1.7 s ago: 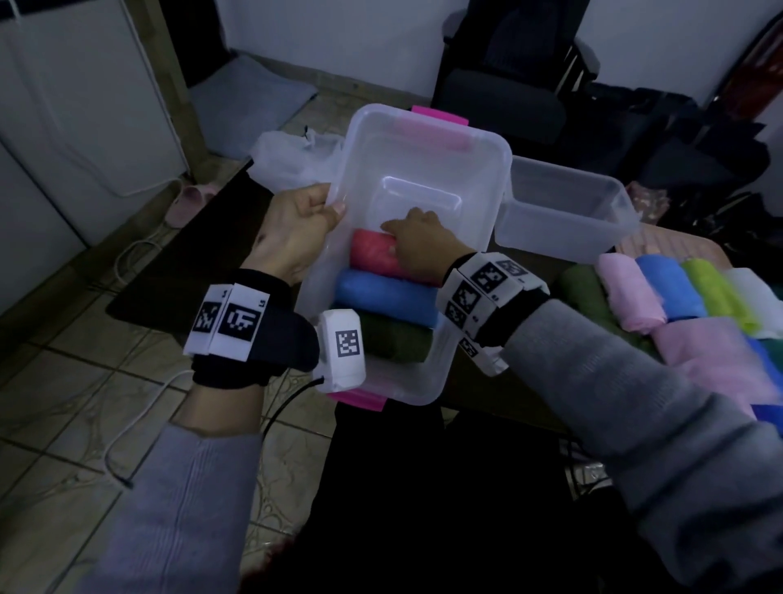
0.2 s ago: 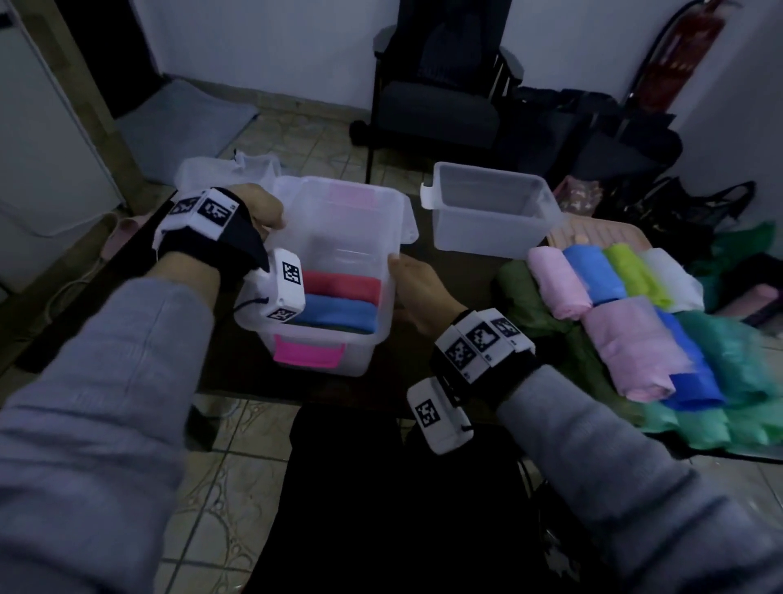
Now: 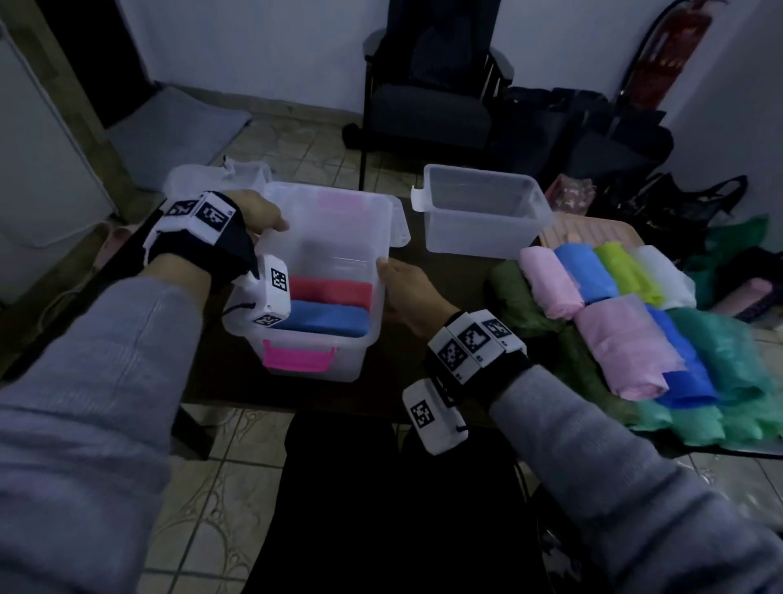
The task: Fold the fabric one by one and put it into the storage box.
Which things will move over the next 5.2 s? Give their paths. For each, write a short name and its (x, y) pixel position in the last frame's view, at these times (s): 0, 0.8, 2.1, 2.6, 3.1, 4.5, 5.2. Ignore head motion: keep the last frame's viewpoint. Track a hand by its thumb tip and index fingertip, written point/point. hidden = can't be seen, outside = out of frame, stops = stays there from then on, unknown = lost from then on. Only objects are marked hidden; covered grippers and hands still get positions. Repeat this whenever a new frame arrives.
small light pink fabric: (551, 282) (546, 271) (445, 317) (446, 319) (455, 335) (451, 333) (448, 332)
left hand: (282, 232)/(260, 225) (455, 368)/(435, 341) (417, 351)/(390, 319) (417, 351)/(391, 319) (442, 315)/(408, 307) (457, 318)/(441, 320) (443, 314)/(438, 301)
right hand: (379, 261)/(365, 277) (545, 283)/(567, 272) (451, 341)/(449, 294) (449, 328)/(450, 299) (437, 389)/(432, 338) (446, 390)/(432, 348) (449, 383)/(444, 343)

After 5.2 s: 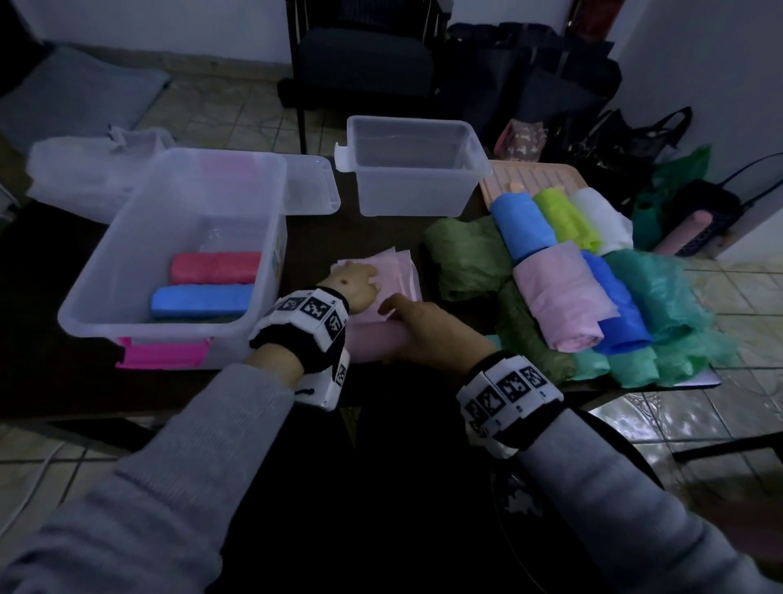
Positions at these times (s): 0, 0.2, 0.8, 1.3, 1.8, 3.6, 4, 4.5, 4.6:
clear storage box with pink latches: (187, 256) (187, 256) (187, 256) (187, 256) (187, 256) hidden (212, 250) (241, 258) (240, 256)
small light pink fabric: (379, 304) (380, 303) (377, 294) (389, 308) (384, 301) (360, 314) (353, 228) (210, 163) (218, 188)
left hand: (375, 284)/(373, 271) (362, 292)/(369, 283) (368, 323)/(370, 313) (368, 321)/(377, 300) (372, 301)/(370, 284) unknown
right hand: (384, 359)/(378, 315) (381, 349)/(378, 318) (385, 346)/(374, 302) (388, 322)/(386, 308) (387, 336)/(382, 290) (361, 337)/(374, 299) (362, 251)/(371, 230) (223, 184)/(242, 136) (232, 202)/(250, 163)

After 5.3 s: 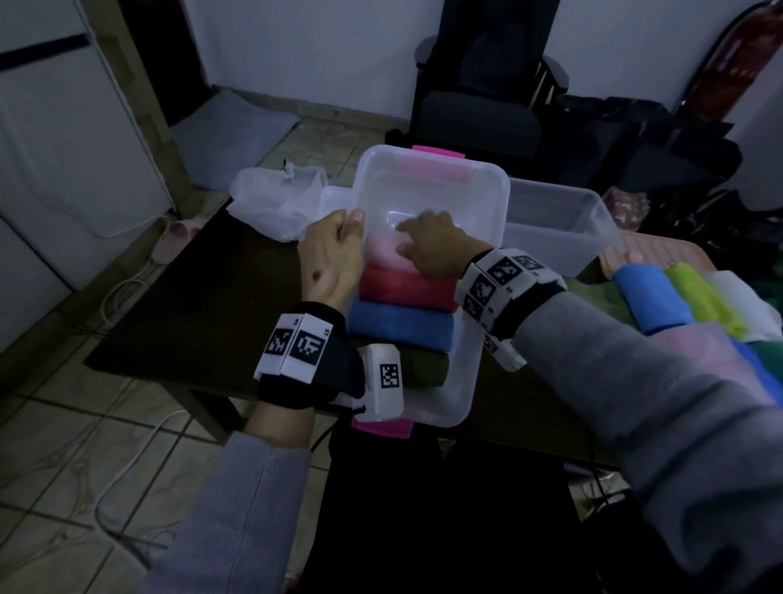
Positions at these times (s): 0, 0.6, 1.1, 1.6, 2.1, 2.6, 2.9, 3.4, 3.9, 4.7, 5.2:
clear storage box with pink latches: (414, 288) (396, 282) (375, 283) (366, 284) stops
small light pink fabric: (394, 251) (390, 277) stops
dark green fabric: (599, 300) (599, 300) (599, 300) (593, 298) (546, 319) (534, 313) (542, 333) (554, 332) (539, 329) (559, 324) (552, 337)
left hand: (353, 206)/(359, 241) (348, 215)/(334, 220) (346, 220)/(320, 212) (568, 317)/(543, 281) (507, 381)/(483, 341) (506, 383)/(483, 341) (495, 355)/(482, 343) (507, 326)/(491, 323) (516, 320)/(473, 319) (518, 305)/(504, 292) (511, 285)/(495, 258)
right hand: (399, 239)/(398, 221) (462, 261)/(441, 285) (450, 269)/(440, 292) (548, 316)/(594, 305) (520, 345)/(543, 307) (530, 309)/(553, 299) (536, 321)/(570, 308) (555, 333)/(535, 311) (535, 396)/(522, 347) (526, 416)/(505, 360) (521, 418)/(505, 365)

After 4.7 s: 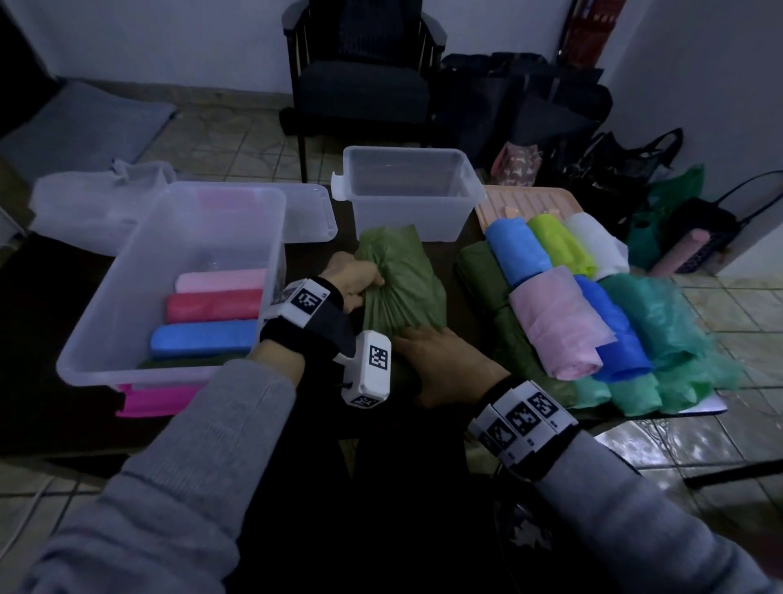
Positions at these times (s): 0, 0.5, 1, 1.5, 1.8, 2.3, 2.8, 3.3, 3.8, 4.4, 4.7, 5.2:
dark green fabric: (401, 300) (394, 316) (385, 325) (386, 328) (384, 328) (381, 317) (379, 314) (383, 321) (382, 314) (389, 327) stops
left hand: (385, 282)/(375, 270) (375, 262)/(356, 237) (388, 319)/(387, 290) (390, 323)/(390, 290) (392, 324)/(374, 270) (382, 351)/(382, 330) (378, 374)/(383, 340) (380, 368)/(377, 330) (361, 356)/(366, 343) (375, 352)/(387, 322) (368, 335)/(383, 315) (366, 344)/(377, 316)
right hand: (401, 397)/(378, 343) (396, 401)/(379, 348) (388, 408)/(369, 359) (391, 406)/(383, 356) (391, 406)/(377, 353) (387, 372)/(389, 345) (395, 369)/(390, 333) (394, 390)/(396, 344) (379, 362)/(379, 331) (389, 353)/(384, 334) (393, 338)/(392, 317) (397, 362)/(392, 315)

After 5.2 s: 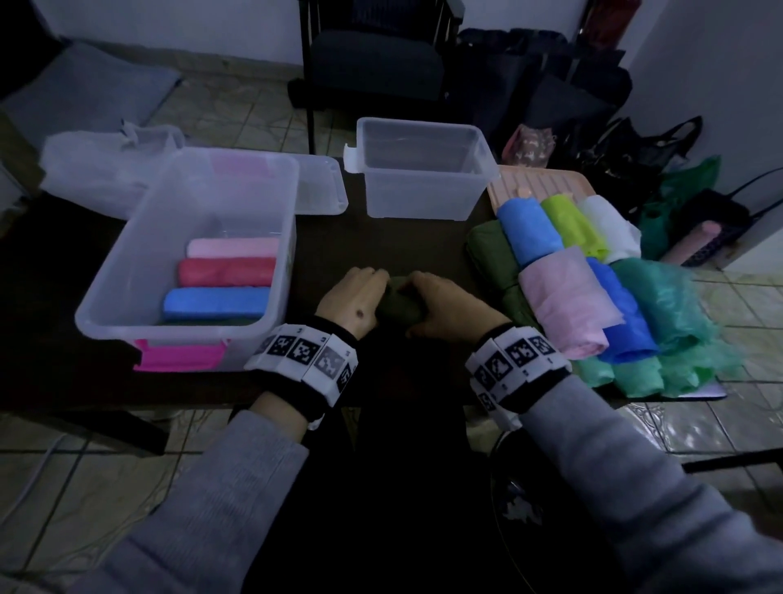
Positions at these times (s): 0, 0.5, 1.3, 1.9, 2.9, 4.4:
clear storage box with pink latches: (202, 257) (202, 257) (202, 257) (215, 255) (205, 267) (233, 257)
dark green fabric: (399, 301) (397, 312) (383, 310) (373, 289) (224, 177) (238, 222)
left hand: (375, 316)/(386, 289) (379, 319)/(391, 297) (313, 132)/(303, 141) (173, 184)/(157, 200) (117, 162)/(127, 206) (181, 173)/(161, 185)
right hand: (405, 335)/(401, 290) (399, 358)/(401, 296) (386, 337)/(397, 289) (371, 314)/(388, 270) (246, 208)/(250, 161) (291, 227)/(280, 245)

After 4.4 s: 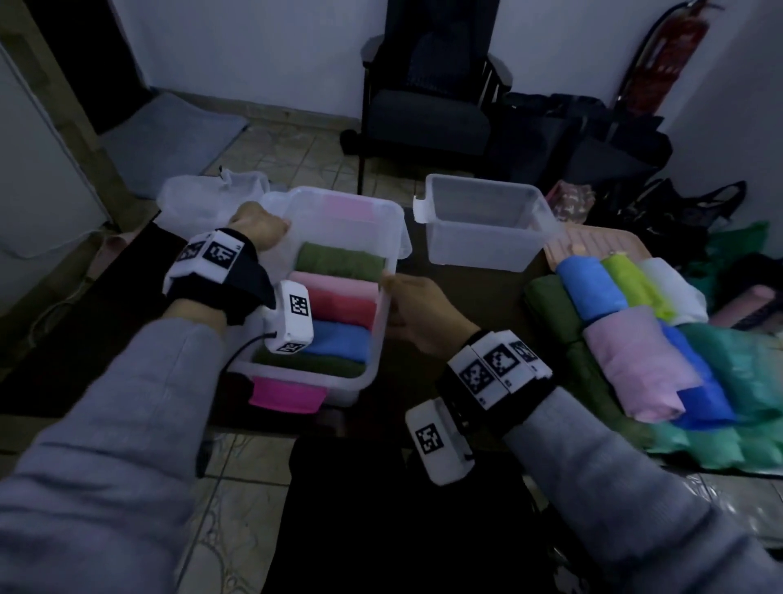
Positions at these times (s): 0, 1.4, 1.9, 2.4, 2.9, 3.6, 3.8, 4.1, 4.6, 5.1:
clear storage box with pink latches: (324, 296) (300, 292) stops
large pink fabric: (637, 363) (632, 342) (592, 327) (492, 341) (459, 350) (463, 336) (464, 343) (458, 355) (457, 363) (455, 362)
left hand: (287, 220)/(263, 228) (468, 380)/(444, 348) (448, 376)/(423, 342) (450, 382)/(423, 340) (425, 322)/(422, 337) (453, 300)/(431, 286) (450, 302)/(439, 271) (458, 355)/(459, 323) (459, 359)/(459, 324) (467, 346)/(453, 306)
right hand: (381, 273)/(366, 288) (603, 346)/(657, 335) (575, 339)/(622, 319) (467, 355)/(511, 334) (496, 349)/(491, 333) (472, 416)/(448, 374) (467, 422)/(447, 375) (463, 428)/(442, 378) (459, 436)/(434, 395) (458, 432)/(443, 393)

